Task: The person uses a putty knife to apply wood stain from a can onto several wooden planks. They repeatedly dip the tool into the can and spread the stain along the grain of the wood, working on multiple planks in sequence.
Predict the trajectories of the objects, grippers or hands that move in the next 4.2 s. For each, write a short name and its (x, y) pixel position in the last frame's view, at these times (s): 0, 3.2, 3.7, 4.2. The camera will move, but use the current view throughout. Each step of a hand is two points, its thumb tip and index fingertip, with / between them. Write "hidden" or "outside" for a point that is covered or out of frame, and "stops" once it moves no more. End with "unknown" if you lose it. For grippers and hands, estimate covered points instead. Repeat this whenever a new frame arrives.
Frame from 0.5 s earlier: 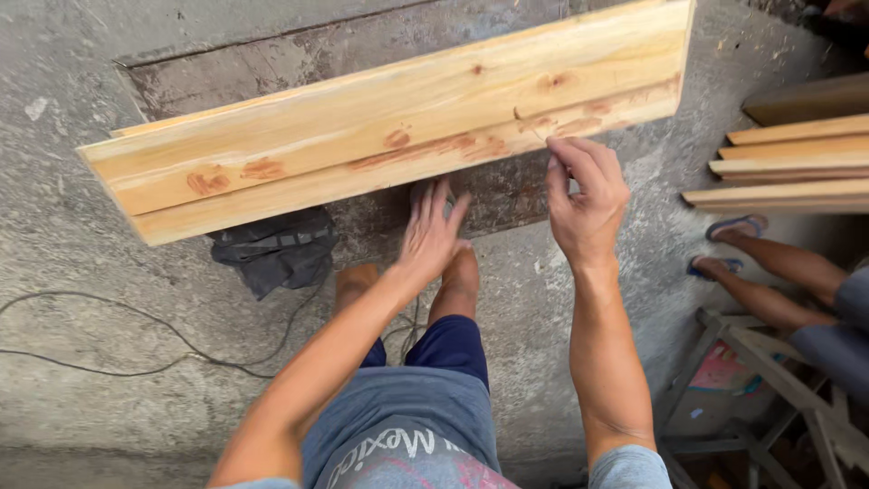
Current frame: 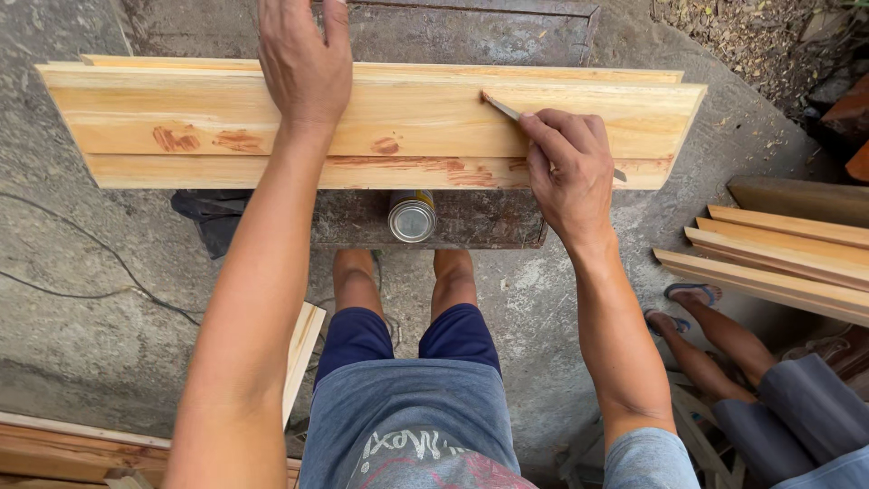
narrow metal putty knife: (546, 132) (546, 52) (553, 52) (546, 54)
left hand: outside (355, 30)/(347, 45) unknown
right hand: (533, 141)/(524, 115) (535, 96)/(497, 82) (539, 101)/(498, 84) (544, 90)/(515, 77)

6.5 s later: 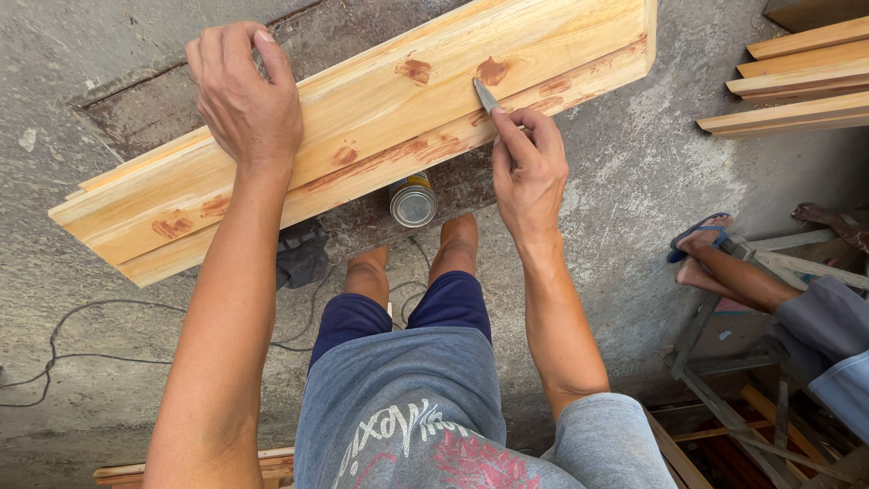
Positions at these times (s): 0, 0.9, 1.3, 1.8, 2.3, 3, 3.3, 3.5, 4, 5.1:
narrow metal putty knife: (500, 117) (500, 90) (481, 107) (531, 81) (528, 145) (537, 165) (531, 156) (540, 155) (613, 57) (629, 79)
left hand: (256, 40)/(260, 41) (255, 35)/(257, 34) (255, 31)/(258, 34) (249, 28)/(252, 26) (244, 24)/(248, 21) (239, 20)/(241, 15) (240, 19)/(243, 18) (246, 26)/(248, 21) (255, 46)/(258, 44) (258, 49)/(263, 51)
right hand: (508, 131)/(507, 103) (501, 116)/(501, 84) (498, 117)/(497, 84) (520, 112)/(522, 81) (524, 156)/(529, 132) (534, 177)/(544, 155) (536, 155)/(543, 136) (545, 154)/(550, 136) (620, 74)/(614, 52) (638, 92)/(633, 74)

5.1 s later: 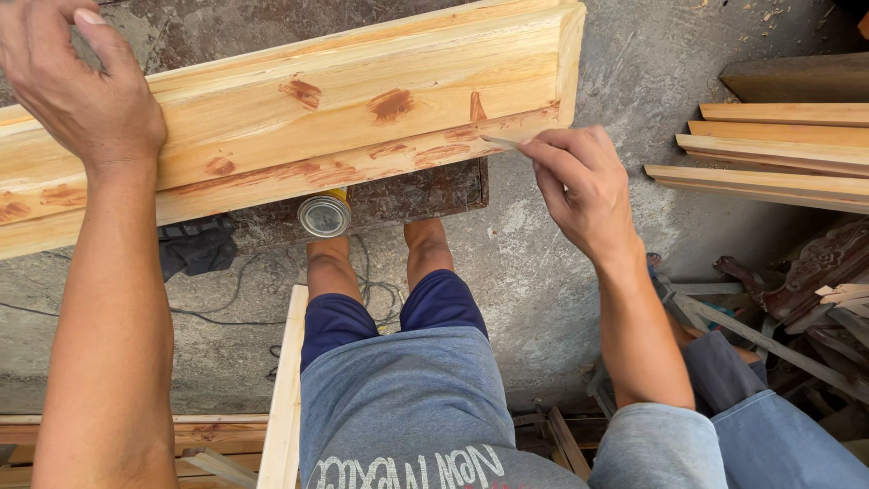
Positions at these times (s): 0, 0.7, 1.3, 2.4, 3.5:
narrow metal putty knife: (527, 148) (428, 260) (385, 130) (362, 85) (388, 277)
left hand: (80, 39)/(92, 42) (56, 29)/(33, 22) (32, 23)/(17, 10) (32, 29)/(3, 3) (344, 270)/(348, 226)
right hand: (537, 163)/(528, 145) (429, 260)/(422, 242) (394, 153)/(386, 123) (355, 126)/(348, 85) (386, 287)/(392, 265)

